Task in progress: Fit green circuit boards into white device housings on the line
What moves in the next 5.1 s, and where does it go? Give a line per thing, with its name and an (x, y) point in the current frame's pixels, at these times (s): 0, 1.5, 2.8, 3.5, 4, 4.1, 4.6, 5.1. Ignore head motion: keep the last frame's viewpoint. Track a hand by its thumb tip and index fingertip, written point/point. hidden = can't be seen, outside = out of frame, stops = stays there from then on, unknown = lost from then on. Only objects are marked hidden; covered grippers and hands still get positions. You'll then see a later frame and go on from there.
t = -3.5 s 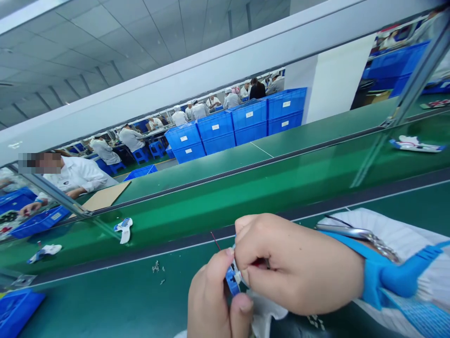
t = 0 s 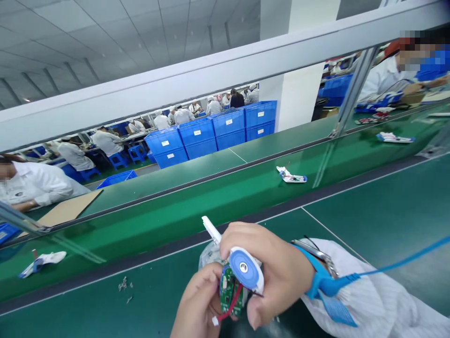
white device housing with blue trim and circuit board: hidden hidden (189, 287) (201, 296) (205, 304) (205, 309) (207, 309) (205, 291)
left hand: (216, 270)/(228, 284) (205, 284)/(192, 267) (194, 295)/(186, 266) (202, 309)/(200, 271) (206, 315)/(209, 272) (223, 318)/(205, 273) (218, 302)/(206, 281) (209, 289)/(199, 268)
right hand: outside/(229, 267) (205, 273)/(206, 288) (210, 268)/(218, 297) (213, 289)/(233, 319) (215, 289)/(244, 301) (215, 293)/(242, 307) (219, 295)/(236, 298) (218, 283)/(226, 306)

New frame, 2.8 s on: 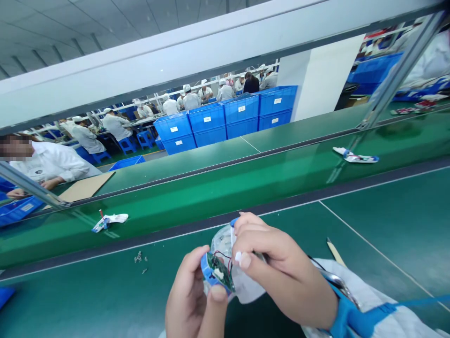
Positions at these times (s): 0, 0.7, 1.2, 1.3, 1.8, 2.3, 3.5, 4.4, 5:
white device housing with blue trim and circuit board: (233, 268) (232, 279) (235, 287) (235, 292) (237, 292) (233, 274) (263, 179) (286, 185) (286, 185)
white device housing with blue trim and circuit board: (110, 221) (110, 221) (110, 221) (110, 221) (110, 221) (110, 221) (110, 221) (120, 230) hidden
left hand: (220, 274)/(207, 246) (232, 289)/(226, 252) (234, 295)/(232, 254) (250, 299)/(226, 255) (237, 283)/(224, 262) (227, 269)/(216, 250) (241, 288)/(229, 245) (229, 283)/(219, 255) (206, 276)/(215, 256)
right hand: (236, 251)/(245, 279) (240, 271)/(265, 302) (242, 271)/(277, 286) (241, 275)/(275, 292) (242, 277)/(266, 282) (238, 265)/(249, 287) (239, 180)/(241, 179) (186, 214)/(191, 213) (213, 256)/(214, 255)

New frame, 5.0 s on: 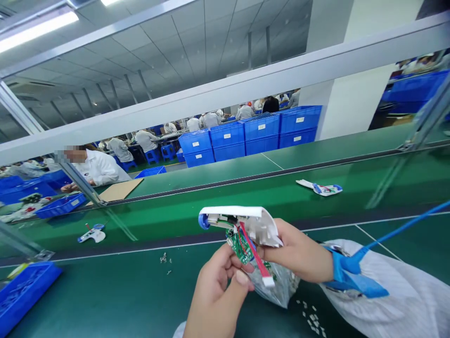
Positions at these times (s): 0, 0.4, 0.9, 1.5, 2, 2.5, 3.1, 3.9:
left hand: (249, 262)/(251, 252) (228, 251)/(235, 240) (222, 258)/(216, 243) (223, 256)/(216, 243) (246, 290)/(236, 257) (248, 297)/(239, 256) (253, 294)/(242, 256) (257, 282)/(242, 263)
right hand: (250, 252)/(250, 252) (251, 259)/(247, 257) (264, 263)/(250, 221) (262, 264)/(273, 293) (257, 284)/(295, 294) (260, 285)/(300, 294) (260, 282)/(292, 290) (259, 281)/(286, 294)

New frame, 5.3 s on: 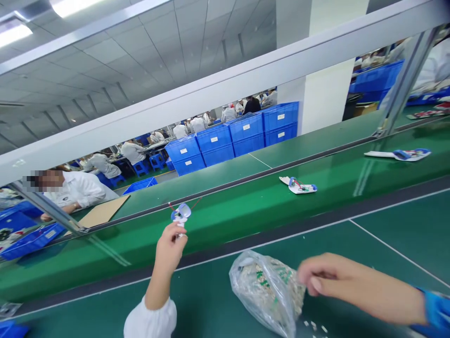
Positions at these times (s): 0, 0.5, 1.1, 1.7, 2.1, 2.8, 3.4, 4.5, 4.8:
white device housing with blue trim and circuit board: (180, 217) (283, 275) (284, 262) (271, 261) (267, 294) (269, 290) (272, 295) (284, 294) (288, 295)
left hand: (186, 232)/(185, 231) (260, 319)/(281, 317) (269, 273)/(258, 249) (263, 281)/(241, 249) (253, 279)/(238, 250) (252, 262)/(235, 247) (239, 264)/(222, 244) (285, 304)/(272, 258) (292, 308)/(276, 257)
right hand: (303, 278)/(302, 285) (275, 226)/(260, 253) (275, 240)/(273, 234) (262, 242)/(258, 239) (256, 255)/(238, 228) (267, 259)/(269, 272) (262, 268)/(266, 288) (288, 280)/(318, 310) (291, 282)/(328, 312)

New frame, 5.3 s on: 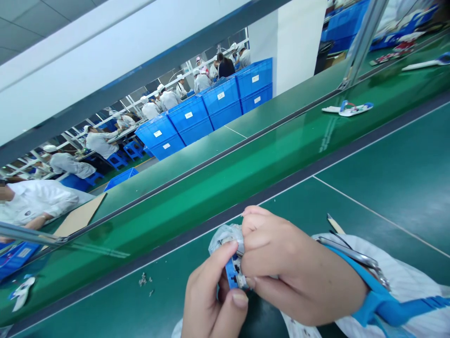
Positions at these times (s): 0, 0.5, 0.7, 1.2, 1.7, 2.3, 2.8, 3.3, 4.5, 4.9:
white device housing with blue trim and circuit board: (245, 278) (245, 279) (243, 280) (236, 271) (226, 269) (225, 266) hidden hidden (264, 166) (264, 166)
left hand: (246, 289)/(234, 243) (245, 284)/(231, 249) (245, 279)/(223, 255) (237, 270)/(217, 240) (229, 276)/(213, 253) (226, 276)/(212, 253) (231, 282)/(209, 235) (210, 241)/(207, 226) (192, 229)/(191, 223) (193, 229)/(192, 222)
right hand: (250, 264)/(284, 286) (254, 266)/(279, 288) (250, 269)/(277, 289) (241, 256)/(249, 279) (241, 266)/(241, 299) (235, 272)/(230, 291) (245, 195)/(240, 200) unknown

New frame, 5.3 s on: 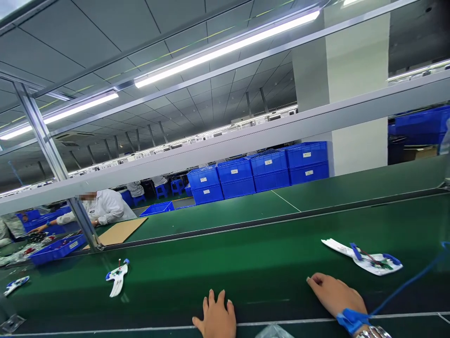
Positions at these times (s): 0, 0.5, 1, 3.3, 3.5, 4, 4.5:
white device housing with blue trim and circuit board: (117, 277) (117, 277) (117, 277) (117, 277) (172, 269) (197, 255) (355, 313)
left hand: (223, 302)/(223, 291) (225, 303)/(228, 292) (233, 305)/(237, 295) (190, 283)/(184, 279) (190, 274)/(183, 273) (200, 266)/(194, 262) outside/(272, 336)
right hand: (309, 275)/(312, 291) (309, 276)/(310, 290) (310, 275)/(314, 292) (310, 285)/(319, 291) (308, 281)/(319, 292) (306, 268)/(311, 280) (328, 279)/(287, 312)

